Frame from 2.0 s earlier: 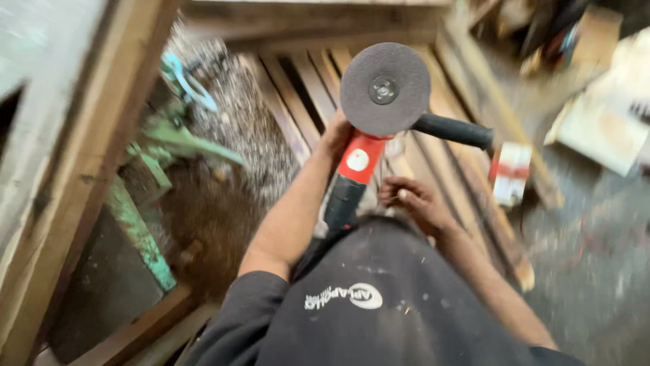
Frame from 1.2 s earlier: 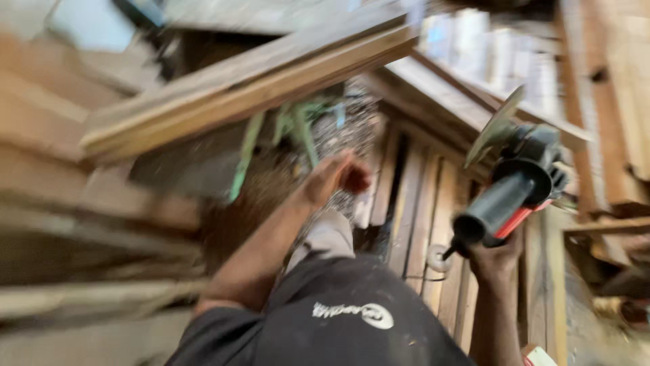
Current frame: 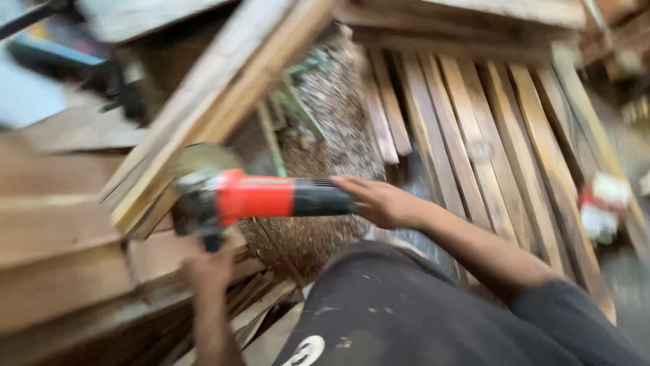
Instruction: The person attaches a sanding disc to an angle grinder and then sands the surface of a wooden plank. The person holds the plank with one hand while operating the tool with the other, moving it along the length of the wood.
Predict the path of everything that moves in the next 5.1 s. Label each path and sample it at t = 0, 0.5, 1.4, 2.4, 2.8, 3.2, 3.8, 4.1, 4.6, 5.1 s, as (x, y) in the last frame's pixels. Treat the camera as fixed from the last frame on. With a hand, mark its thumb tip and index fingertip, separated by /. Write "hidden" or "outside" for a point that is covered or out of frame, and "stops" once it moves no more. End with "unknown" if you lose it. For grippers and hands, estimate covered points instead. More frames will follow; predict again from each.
red and black angle grinder: (259, 197) (164, 206) (142, 191) (174, 147) (195, 76) (224, 72) (167, 176) (156, 175) (229, 91) (269, 76)
left hand: (228, 241)/(211, 237) (159, 190)/(142, 183) (113, 221)/(98, 226) (150, 160)/(133, 169) (191, 87)/(177, 86) (193, 74)/(183, 62) (141, 202)/(130, 204) (136, 196)/(121, 200) (187, 111)/(177, 108) (225, 84)/(215, 82)
right hand: (358, 213)/(333, 179) (282, 215)/(254, 182) (183, 221)/(167, 182) (207, 186)/(204, 149) (219, 121)/(224, 87) (251, 118)/(259, 83) (198, 203)/(184, 168) (188, 203)/(174, 165) (398, 198)/(403, 179) unknown

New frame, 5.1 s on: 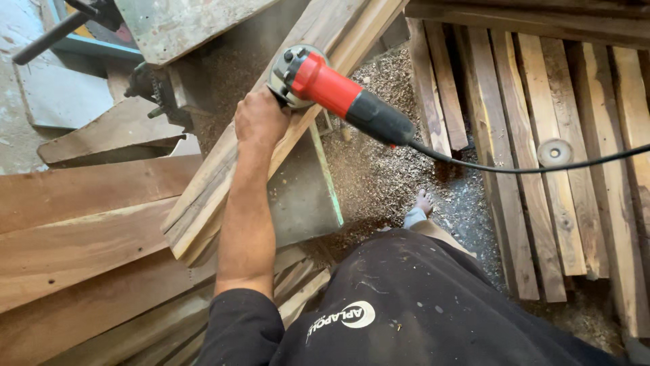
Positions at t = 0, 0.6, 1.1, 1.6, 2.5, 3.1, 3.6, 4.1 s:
red and black angle grinder: (333, 91) (349, 50) (240, 154) (229, 182) (324, 78) outside outside (329, 37)
left hand: (284, 104)/(272, 100) (288, 67)/(286, 66) (202, 183)/(205, 184) (199, 197)/(193, 199) (275, 79)/(268, 78) outside unknown

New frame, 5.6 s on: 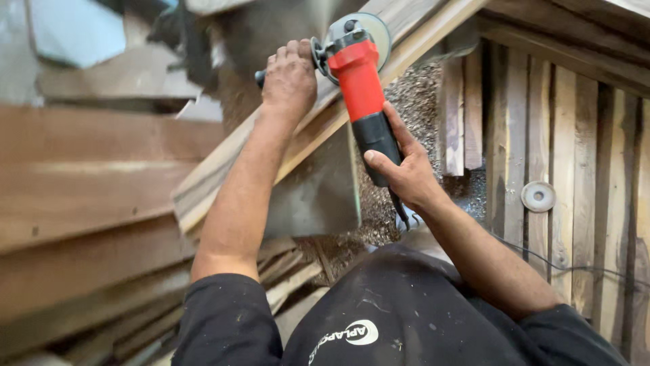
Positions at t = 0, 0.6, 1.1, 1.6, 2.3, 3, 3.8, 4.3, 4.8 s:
red and black angle grinder: (362, 91) outside outside (380, 46) (211, 192) (297, 133) outside outside (425, 22)
left hand: (305, 65)/(304, 48) outside unknown
right hand: (368, 157)/(386, 103) outside outside (414, 97)/(414, 45) (248, 229)/(232, 185) (328, 189)/(324, 138) (531, 19)/outside outside (465, 75)/(461, 29)

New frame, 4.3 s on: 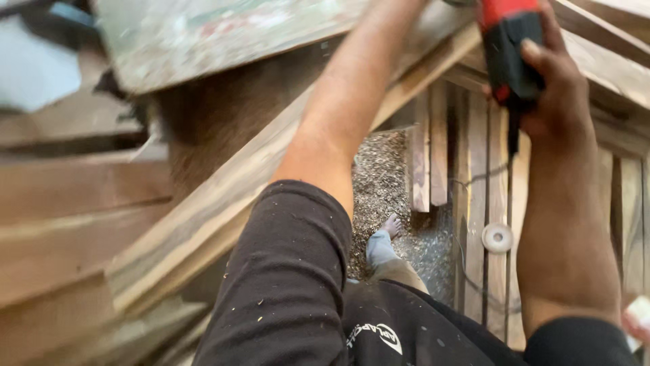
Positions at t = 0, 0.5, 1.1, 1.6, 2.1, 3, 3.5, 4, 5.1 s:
red and black angle grinder: (510, 14) (363, 111) (166, 249) (190, 240) (287, 177) (540, 2) (399, 89) (166, 234) (166, 352)
right hand: (528, 56)/(531, 10) (398, 172)/(397, 121) (190, 306)/(184, 254) (208, 306)/(207, 252) (293, 251)/(307, 199) (558, 48)/outside (423, 152)/(416, 101) (202, 291)/(195, 238) outside/(185, 349)

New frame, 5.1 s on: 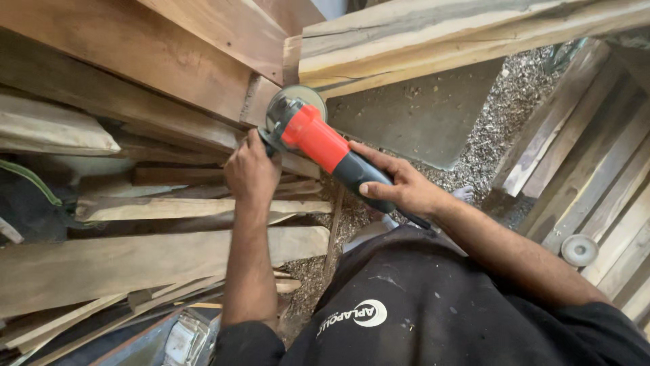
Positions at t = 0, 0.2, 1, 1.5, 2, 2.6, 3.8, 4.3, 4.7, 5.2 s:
red and black angle grinder: (320, 142) (326, 134) (546, 106) outside outside (635, 87) (523, 86) outside outside (493, 9)
left hand: (275, 150)/(257, 137) (273, 137)/(264, 125) (462, 72)/(457, 72) outside outside (548, 40)/(541, 46) (452, 56)/(450, 44) outside unknown
right hand: (361, 190)/(349, 144) (368, 184)/(358, 139) (595, 171)/(586, 122) outside outside outside (551, 154)/(554, 105) outside outside (521, 59)/(486, 55)

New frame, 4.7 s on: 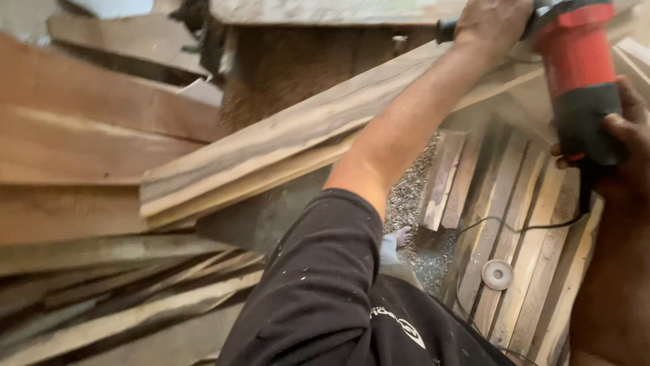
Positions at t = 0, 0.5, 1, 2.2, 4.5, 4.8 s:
red and black angle grinder: (577, 61) (282, 152) (134, 264) (535, 178) (514, 230) (566, 223)
right hand: (606, 121)/(595, 89) (312, 190)/(306, 173) (196, 250)/(211, 198) (480, 235)/(538, 189) (490, 237)/(487, 246) (447, 204)/(447, 199)

